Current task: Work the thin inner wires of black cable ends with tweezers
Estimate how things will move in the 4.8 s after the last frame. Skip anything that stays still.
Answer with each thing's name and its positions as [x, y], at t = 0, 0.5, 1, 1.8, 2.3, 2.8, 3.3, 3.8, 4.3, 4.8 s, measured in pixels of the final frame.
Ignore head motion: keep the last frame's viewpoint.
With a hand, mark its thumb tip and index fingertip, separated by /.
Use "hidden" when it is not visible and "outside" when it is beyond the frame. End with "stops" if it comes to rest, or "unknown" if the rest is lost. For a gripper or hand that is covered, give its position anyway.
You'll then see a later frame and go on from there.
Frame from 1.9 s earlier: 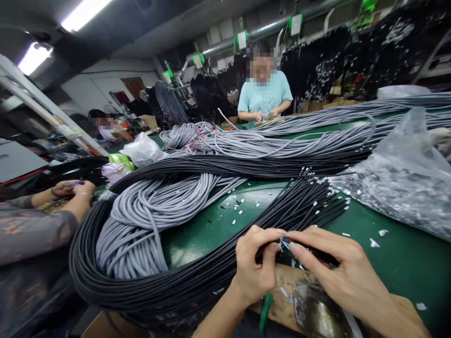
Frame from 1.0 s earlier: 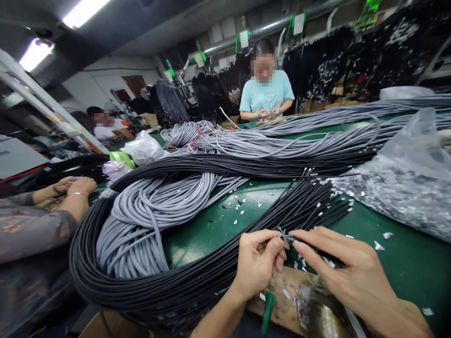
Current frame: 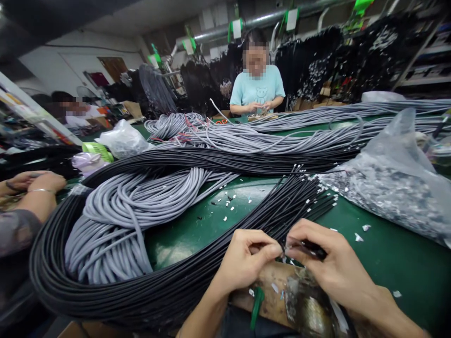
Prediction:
black cable with exposed colored wires: [283, 252] [280, 246] [278, 241] [280, 243] [276, 237] [280, 243] [280, 243] [279, 245] [279, 238] [278, 237]
dark tweezer-style snips: [314, 249] [303, 236] [308, 240] [312, 242] [315, 248] [320, 244] [320, 253] [312, 273] [308, 244] [320, 248]
left hand: [282, 247]/[282, 260] [280, 241]/[281, 252] [281, 232]/[277, 256] [281, 238]/[279, 254] [276, 233]/[274, 253] [281, 247]/[275, 252] [279, 240]/[278, 255] [278, 241]/[277, 258] [280, 238]/[277, 253] [281, 235]/[278, 255]
right hand: [289, 247]/[290, 255] [284, 239]/[286, 243] [287, 233]/[292, 242] [287, 234]/[291, 247] [286, 233]/[283, 243] [288, 236]/[288, 242] [296, 244]/[292, 247] [305, 249]/[287, 248] [303, 243]/[290, 240] [292, 239]/[289, 238]

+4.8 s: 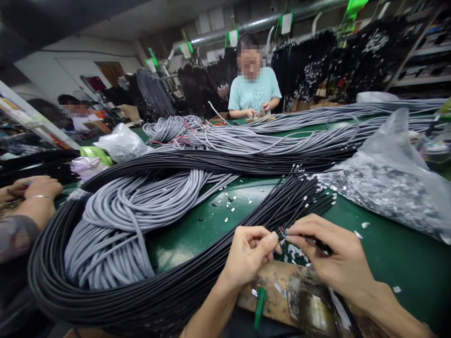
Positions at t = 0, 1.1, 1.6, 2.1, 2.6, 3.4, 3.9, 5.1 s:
black cable with exposed colored wires: [280, 236] [282, 241] [277, 234] [279, 241] [277, 236] [271, 229] [276, 237] [276, 237]
dark tweezer-style snips: [321, 246] [311, 241] [332, 228] [306, 233] [314, 231] [291, 240] [293, 235] [303, 244]
left hand: [282, 234]/[280, 254] [283, 233]/[280, 255] [277, 229]/[275, 251] [279, 236]/[280, 256] [276, 234]/[286, 229] [268, 230]/[279, 226] [272, 238]/[275, 238] [274, 239]/[276, 242]
right hand: [293, 238]/[290, 237] [300, 237]/[298, 246] [316, 215]/[312, 214] [286, 227]/[295, 248] [290, 224]/[295, 242] [279, 240]/[272, 256] [293, 229]/[280, 228] [284, 239]/[283, 251]

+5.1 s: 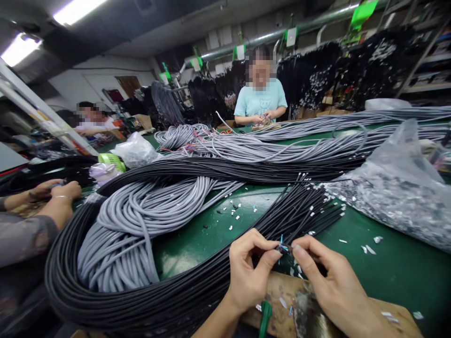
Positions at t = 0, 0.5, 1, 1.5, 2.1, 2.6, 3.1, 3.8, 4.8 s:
black cable with exposed colored wires: [281, 248] [285, 250] [287, 260] [284, 249] [289, 254] [288, 246] [286, 245] [278, 245] [278, 242]
dark tweezer-style snips: [310, 257] [325, 251] [314, 254] [336, 264] [312, 245] [330, 246] [326, 256] [303, 259] [300, 258]
left hand: [279, 250]/[281, 254] [280, 249]/[283, 255] [292, 258]/[287, 269] [283, 244]/[283, 263] [293, 256]/[290, 260] [288, 249]/[288, 256] [285, 246]/[291, 251] [276, 245]/[283, 242] [276, 246]/[283, 239]
right hand: [289, 251]/[289, 263] [288, 247]/[287, 244] [289, 254]/[295, 266] [304, 250]/[293, 248] [292, 244]/[298, 257] [297, 243]/[295, 243] [296, 246]/[292, 244] [288, 261]/[298, 288] [287, 258]/[276, 253]

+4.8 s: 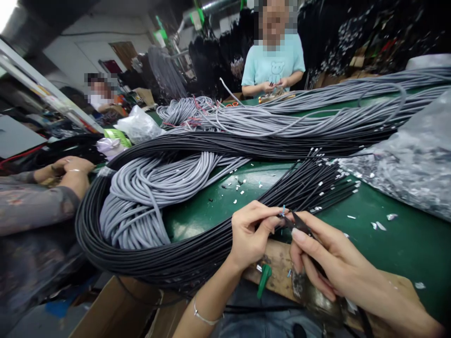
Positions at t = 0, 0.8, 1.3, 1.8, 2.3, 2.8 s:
black cable with exposed colored wires: [282, 215] [279, 214] [280, 215] [282, 218] [279, 221] [284, 226]
dark tweezer-style snips: [303, 230] [300, 227] [300, 227] [309, 226] [319, 225] [321, 231]
left hand: [279, 218]/[287, 212] [274, 215]/[283, 211] [275, 217]/[284, 211] [280, 224]/[290, 220] [276, 219]/[282, 223] [284, 224]/[288, 235]
right hand: [290, 230]/[279, 226] [289, 227]/[291, 238] [287, 230]/[289, 241] unknown

